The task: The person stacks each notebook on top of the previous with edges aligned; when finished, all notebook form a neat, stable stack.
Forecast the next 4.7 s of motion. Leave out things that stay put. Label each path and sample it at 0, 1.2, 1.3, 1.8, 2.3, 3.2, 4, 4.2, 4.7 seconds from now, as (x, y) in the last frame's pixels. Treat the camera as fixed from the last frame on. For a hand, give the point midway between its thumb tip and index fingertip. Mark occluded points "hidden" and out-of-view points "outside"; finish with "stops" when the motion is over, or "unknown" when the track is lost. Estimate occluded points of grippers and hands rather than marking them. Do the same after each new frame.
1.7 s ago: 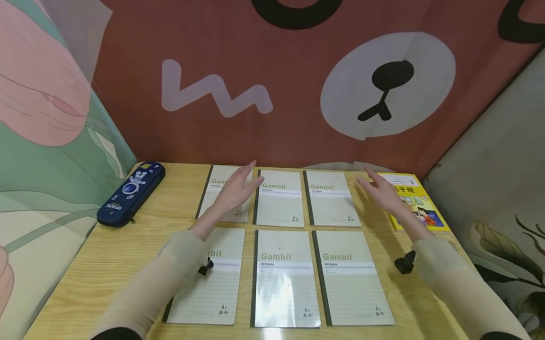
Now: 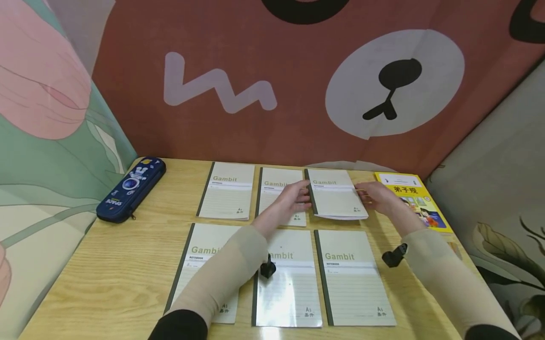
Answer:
pale Gambit notebook: (336, 194) (287, 191) (285, 191) (281, 193) (280, 194) (279, 193) (278, 194) stops
left hand: (312, 183) (265, 191) (264, 191) (263, 192) (264, 194) (264, 195) (262, 191) (254, 172) (214, 161)
right hand: (356, 186) (309, 186) (307, 186) (304, 191) (302, 193) (303, 193) (303, 192) (300, 174) (267, 165)

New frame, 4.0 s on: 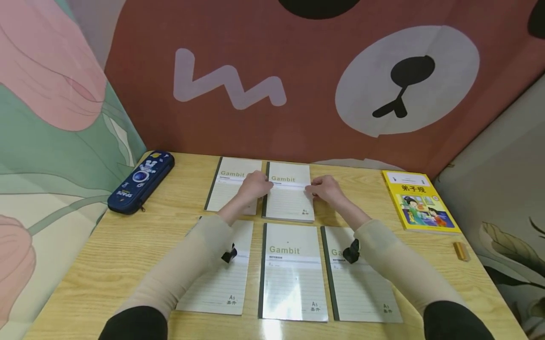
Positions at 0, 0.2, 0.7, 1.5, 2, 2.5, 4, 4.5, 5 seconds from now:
pale Gambit notebook: (232, 184) (232, 184) (232, 184) (233, 185) (231, 184) (261, 178) (288, 189) stops
left hand: (270, 187) (262, 168) (223, 156) (216, 164) (215, 172) (241, 171) (269, 187) stops
right hand: (311, 188) (308, 171) (276, 161) (261, 172) (258, 179) (285, 174) (312, 183) stops

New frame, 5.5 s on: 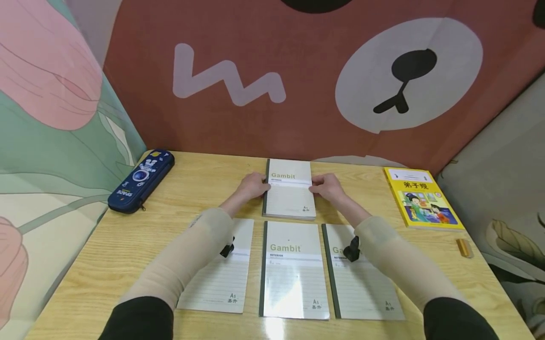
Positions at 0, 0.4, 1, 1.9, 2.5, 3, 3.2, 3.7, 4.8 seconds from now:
pale Gambit notebook: (359, 270) (359, 270) (359, 270) (359, 270) (359, 270) (363, 253) (362, 244) (340, 208) (291, 182)
left hand: (271, 185) (270, 181) (282, 177) (333, 220) (333, 222) (335, 224) (333, 218) (311, 189) (269, 173)
right hand: (312, 184) (313, 184) (340, 178) (383, 209) (389, 226) (384, 227) (381, 216) (359, 183) (318, 170)

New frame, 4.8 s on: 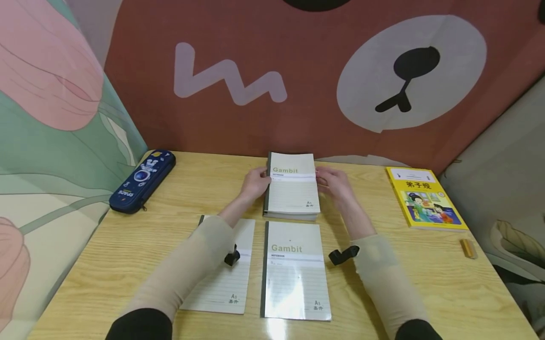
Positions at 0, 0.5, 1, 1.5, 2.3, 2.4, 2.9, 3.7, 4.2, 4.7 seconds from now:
left hand: (270, 172) (273, 176) (274, 183) (273, 184) (272, 180) (271, 179) (268, 177) (259, 200) (268, 222) (271, 233)
right hand: (319, 169) (321, 171) (321, 173) (319, 174) (317, 178) (315, 179) (313, 181) (329, 199) (327, 219) (320, 231)

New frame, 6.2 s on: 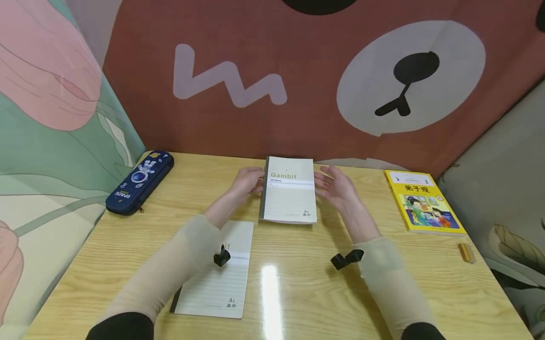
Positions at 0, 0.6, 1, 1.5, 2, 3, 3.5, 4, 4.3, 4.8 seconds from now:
pale Gambit notebook: (219, 271) (219, 271) (219, 271) (219, 271) (219, 271) (219, 271) (219, 271) (218, 266) (215, 255) (248, 205)
left hand: (266, 173) (268, 171) (267, 171) (268, 171) (268, 171) (205, 187) (191, 212) (196, 222) (196, 215) (220, 175)
right hand: (328, 167) (322, 167) (320, 169) (318, 170) (316, 171) (305, 184) (258, 235) (251, 244) (244, 237) (283, 190)

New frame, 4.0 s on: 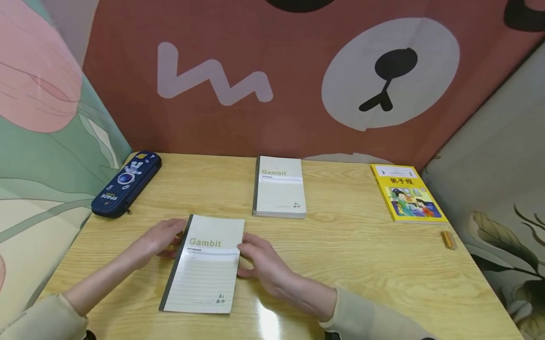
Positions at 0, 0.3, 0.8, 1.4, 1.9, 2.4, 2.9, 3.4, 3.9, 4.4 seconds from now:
pale Gambit notebook: (205, 262) (201, 251) (234, 200) (271, 174) (277, 178) stops
left hand: (186, 222) (185, 215) (208, 174) (247, 164) (253, 169) (255, 171) (256, 171) stops
right hand: (241, 241) (233, 234) (272, 187) (305, 166) (310, 170) (310, 172) stops

